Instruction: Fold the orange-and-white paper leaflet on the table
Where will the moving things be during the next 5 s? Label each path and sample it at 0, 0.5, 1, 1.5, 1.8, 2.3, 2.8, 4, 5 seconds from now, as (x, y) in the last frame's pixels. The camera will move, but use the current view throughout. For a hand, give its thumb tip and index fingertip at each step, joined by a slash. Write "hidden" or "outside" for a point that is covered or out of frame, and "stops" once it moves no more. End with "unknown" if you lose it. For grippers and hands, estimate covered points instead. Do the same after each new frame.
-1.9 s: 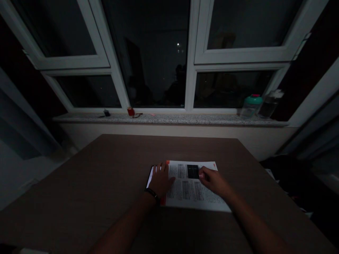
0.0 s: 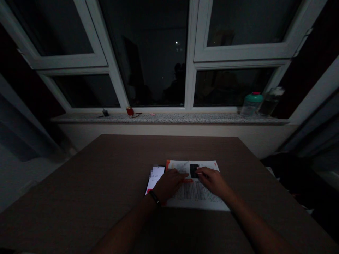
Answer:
small pink-and-white paper cutter: (200, 174) (193, 174) (196, 174) (201, 174) (203, 176) (191, 163) (187, 165) (190, 167) (194, 170)
left hand: (182, 181)/(189, 176) (192, 189)/(198, 188) (182, 183)/(187, 175) (184, 185)/(187, 176) (184, 187)/(186, 174) (185, 188)/(187, 175) (181, 182)/(185, 174) stops
right hand: (200, 175)/(196, 173) (197, 183)/(190, 171) (198, 185)/(192, 171) (203, 187)/(196, 173) (205, 188)/(198, 174) (191, 176)/(188, 164) (186, 177)/(184, 165) (190, 182)/(186, 168) (195, 187)/(190, 171)

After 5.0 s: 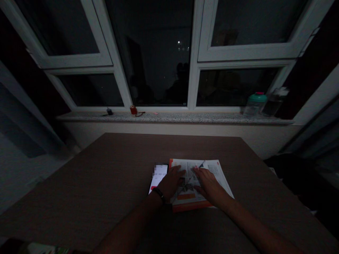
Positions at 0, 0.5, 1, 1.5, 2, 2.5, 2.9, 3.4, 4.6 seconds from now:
orange-and-white printed leaflet sheet: (198, 190) (207, 198) (209, 199) (208, 199) (213, 201) (223, 207) (223, 206) (224, 205) (242, 215)
small pink-and-white paper cutter: (196, 169) (206, 174) (205, 170) (195, 163) (199, 167) (207, 171) (207, 170) (203, 160) (218, 172)
left hand: (181, 180)/(186, 172) (180, 181)/(186, 172) (196, 195)/(196, 178) (196, 194)/(196, 178) (192, 189)/(196, 178) (191, 189)/(196, 178) (212, 203)/(211, 178) (213, 202)/(209, 180) (207, 190)/(208, 177)
right hand: (198, 186)/(193, 170) (208, 193)/(202, 175) (208, 191)/(203, 171) (194, 175)/(191, 163) (200, 181)/(196, 168) (211, 190)/(205, 173) (211, 190)/(205, 172) (203, 172)/(199, 160) (220, 191)/(215, 173)

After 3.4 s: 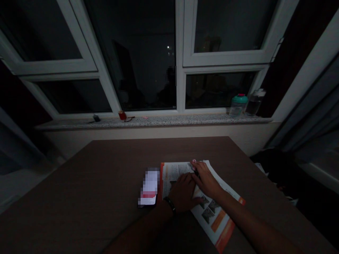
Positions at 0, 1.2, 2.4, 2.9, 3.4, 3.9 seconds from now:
orange-and-white printed leaflet sheet: (215, 205) (233, 213) (244, 216) (255, 221) (257, 221) (265, 223)
small pink-and-white paper cutter: (194, 162) (209, 173) (216, 170) (221, 173) (222, 160) (225, 167)
left hand: (205, 203)/(200, 181) (199, 192)/(200, 178) (209, 193)/(207, 177) (218, 194)/(213, 178) (225, 197)/(218, 177) (220, 191)/(218, 177)
right hand: (194, 174)/(190, 162) (211, 191)/(206, 174) (217, 187)/(213, 171) (224, 191)/(218, 173) (217, 171)/(217, 158) (222, 181)/(221, 165)

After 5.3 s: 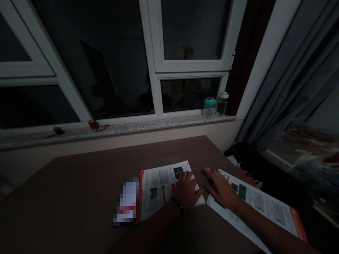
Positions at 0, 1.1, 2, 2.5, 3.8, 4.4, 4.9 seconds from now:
orange-and-white printed leaflet sheet: (252, 210) (204, 188) (171, 188) stops
small pink-and-white paper cutter: (208, 171) (189, 161) (174, 171) (183, 173) (181, 176) stops
left hand: (203, 191)/(200, 181) (175, 180)/(178, 177) (147, 200)/(152, 189) (141, 212)/(152, 192) (144, 215)/(154, 194) (143, 212)/(154, 191) (143, 208)/(153, 189)
right hand: (208, 186)/(204, 170) (188, 169)/(185, 158) (178, 183)/(172, 170) (186, 187)/(179, 172) (184, 191)/(177, 174) stops

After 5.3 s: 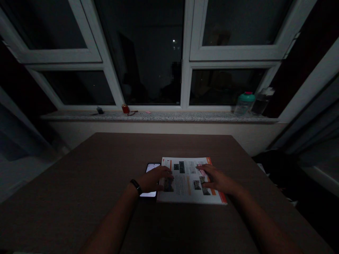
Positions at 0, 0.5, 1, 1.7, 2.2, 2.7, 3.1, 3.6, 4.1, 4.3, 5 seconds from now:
orange-and-white printed leaflet sheet: (190, 181) (189, 180) (189, 180) (189, 180) (190, 186) (188, 188) (188, 189) (190, 196) stops
small pink-and-white paper cutter: (202, 171) (211, 167) (214, 165) (206, 161) (202, 163) (195, 165) (190, 165) (187, 170) (191, 164) (196, 163) (197, 160)
left hand: (162, 190)/(173, 179) (164, 189)/(173, 183) (171, 191)/(176, 182) (175, 190)/(180, 180) (177, 194)/(184, 181) (177, 191)/(183, 179) (177, 181)/(182, 172) (177, 181)/(178, 169) (178, 184)/(178, 170) (178, 184)/(177, 170) (178, 185)/(181, 173)
right hand: (204, 185)/(198, 168) (208, 175)/(206, 164) (210, 169)/(208, 164) (201, 174)/(201, 162) (198, 174)/(198, 164) (195, 175)/(193, 165) (192, 176)/(188, 165) (191, 185)/(185, 171) (193, 176)/(189, 164) (197, 174)/(194, 163) (198, 172)/(195, 161)

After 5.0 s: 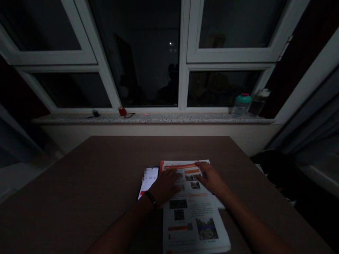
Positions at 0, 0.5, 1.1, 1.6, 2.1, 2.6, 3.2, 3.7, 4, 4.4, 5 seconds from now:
orange-and-white printed leaflet sheet: (192, 202) (183, 206) (183, 206) (183, 206) (184, 206) (184, 206) (183, 206) (183, 207) (183, 206) (183, 205) (196, 206)
small pink-and-white paper cutter: (198, 163) (202, 166) (205, 168) (206, 163) (209, 165) (202, 168) (201, 170) (202, 170) (203, 170) (206, 167) (207, 166)
right hand: (199, 175)/(195, 164) (202, 167)/(199, 166) (204, 170)/(202, 170) (206, 165)/(204, 167) (206, 166)/(204, 167) (204, 168)/(198, 172) (203, 168)/(195, 168) (200, 175)/(196, 168) (201, 176)/(196, 168) (201, 169)/(198, 163) (205, 168)/(201, 162)

